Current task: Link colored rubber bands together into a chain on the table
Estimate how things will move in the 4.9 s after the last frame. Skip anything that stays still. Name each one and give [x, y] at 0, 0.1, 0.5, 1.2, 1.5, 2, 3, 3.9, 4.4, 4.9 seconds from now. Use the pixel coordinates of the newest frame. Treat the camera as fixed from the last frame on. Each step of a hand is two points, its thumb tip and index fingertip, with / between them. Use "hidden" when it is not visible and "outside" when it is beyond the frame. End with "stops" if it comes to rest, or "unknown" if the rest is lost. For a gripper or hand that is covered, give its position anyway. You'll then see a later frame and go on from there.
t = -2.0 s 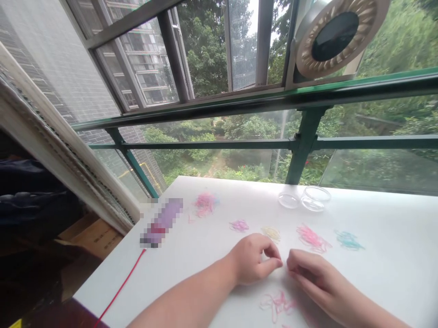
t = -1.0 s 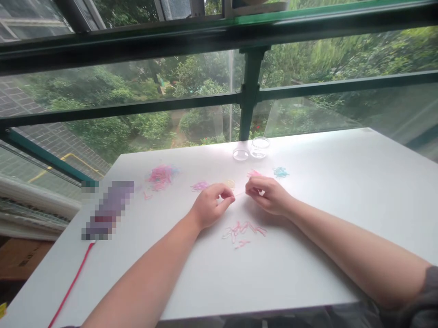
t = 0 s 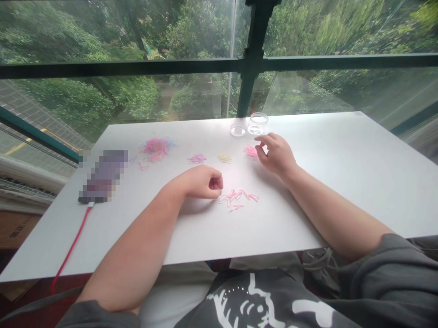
pink rubber band: [252, 197] [252, 197] [246, 196] [237, 194] [239, 192] [239, 192] [240, 192] [239, 185] stops
left hand: [217, 194]/[221, 192] [218, 198]/[220, 193] [220, 199]/[219, 201] [220, 193]/[220, 195] [221, 192]/[222, 194] [229, 190]/[231, 193] [229, 189]/[230, 192] [237, 191]/[235, 192] [235, 184]/[234, 187] [235, 186]/[234, 188]
right hand: [258, 148]/[254, 144] [258, 150]/[253, 143] [244, 180]/[239, 184] [250, 195]/[245, 195] [248, 191]/[247, 193] [253, 189]/[248, 194] [249, 191]/[244, 195] [245, 185]/[246, 187] stops

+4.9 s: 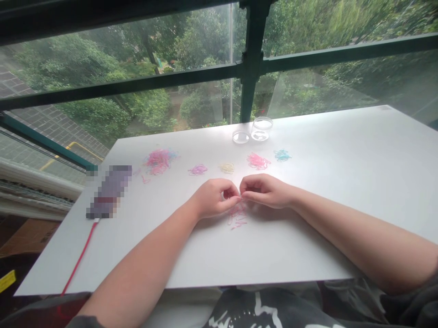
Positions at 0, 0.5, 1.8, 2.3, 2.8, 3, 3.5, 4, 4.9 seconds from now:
pink rubber band: [241, 198] [242, 196] [240, 193] [239, 192] [240, 191] [239, 192] [238, 193] [238, 193] [242, 188]
left hand: [238, 200]/[237, 202] [240, 199]/[239, 201] [235, 196]/[234, 199] [234, 194]/[234, 196] [234, 193]/[233, 194] [234, 193]/[234, 194] [234, 193]/[234, 193] [233, 192]/[233, 193] [235, 198]/[236, 199]
right hand: [246, 198]/[246, 199] [245, 195]/[246, 196] [249, 194]/[251, 197] [245, 191]/[246, 192] [248, 191]/[248, 193] [248, 192]/[247, 194] [246, 193]/[246, 195] [246, 194]/[246, 197] [249, 181]/[249, 182]

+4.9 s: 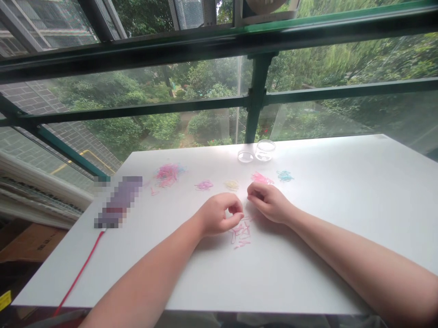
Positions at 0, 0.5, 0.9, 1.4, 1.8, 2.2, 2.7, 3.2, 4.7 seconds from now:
left hand: [240, 215]/[240, 217] [241, 219]/[241, 220] [238, 208]/[238, 209] [235, 207]/[236, 208] [235, 207]/[235, 208] [236, 209]/[236, 211] [236, 209]/[237, 212] [236, 209]/[236, 211] [233, 206]/[236, 205]
right hand: [253, 199]/[253, 201] [252, 199]/[253, 202] [250, 206]/[250, 209] [250, 200]/[250, 203] [257, 184]/[258, 186] [258, 180]/[259, 184] [254, 182]/[254, 183] [237, 179]/[236, 181] [260, 215]/[255, 213]

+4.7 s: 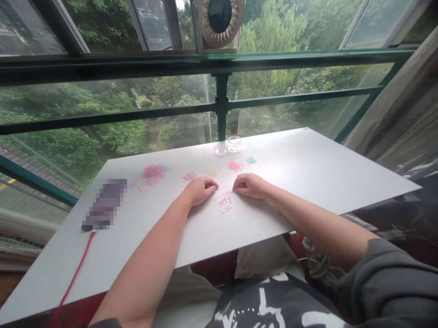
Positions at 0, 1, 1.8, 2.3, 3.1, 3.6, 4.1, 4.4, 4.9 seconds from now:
left hand: [216, 188]/[218, 189] [225, 187]/[223, 192] [229, 191]/[225, 188] [224, 188]/[223, 188] [211, 180]/[212, 181] [213, 182]/[213, 182] [220, 186]/[220, 186] stops
right hand: [237, 191]/[234, 191] [229, 187]/[228, 188] [230, 189]/[228, 189] [229, 191]/[228, 190] [232, 185]/[230, 187] [235, 180]/[234, 182] [233, 184]/[231, 184] stops

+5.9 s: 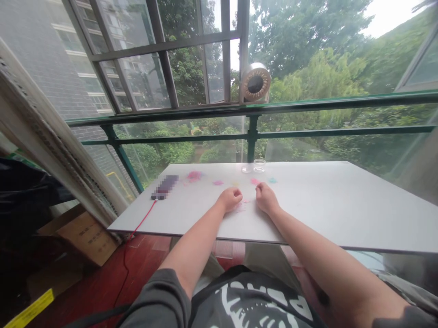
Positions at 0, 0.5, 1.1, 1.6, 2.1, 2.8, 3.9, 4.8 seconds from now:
right hand: [258, 188]/[255, 190] [253, 191]/[251, 194] [253, 190]/[251, 192] [256, 188]/[254, 189] [254, 189]/[251, 191] [251, 192]/[250, 193] stops

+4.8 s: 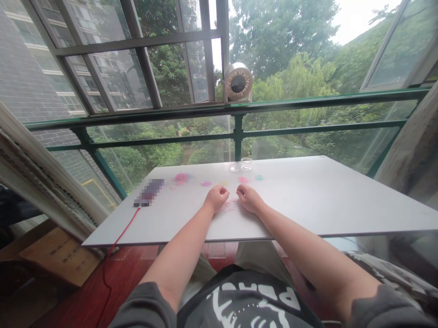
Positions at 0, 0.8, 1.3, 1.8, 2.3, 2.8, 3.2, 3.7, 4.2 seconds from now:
right hand: [239, 193]/[238, 194] [236, 196]/[235, 192] [238, 194]/[235, 197] [238, 192]/[237, 194] [252, 183]/[251, 184] [251, 182]/[250, 183] [252, 182]/[250, 184] [257, 183]/[252, 178] [253, 183]/[248, 181]

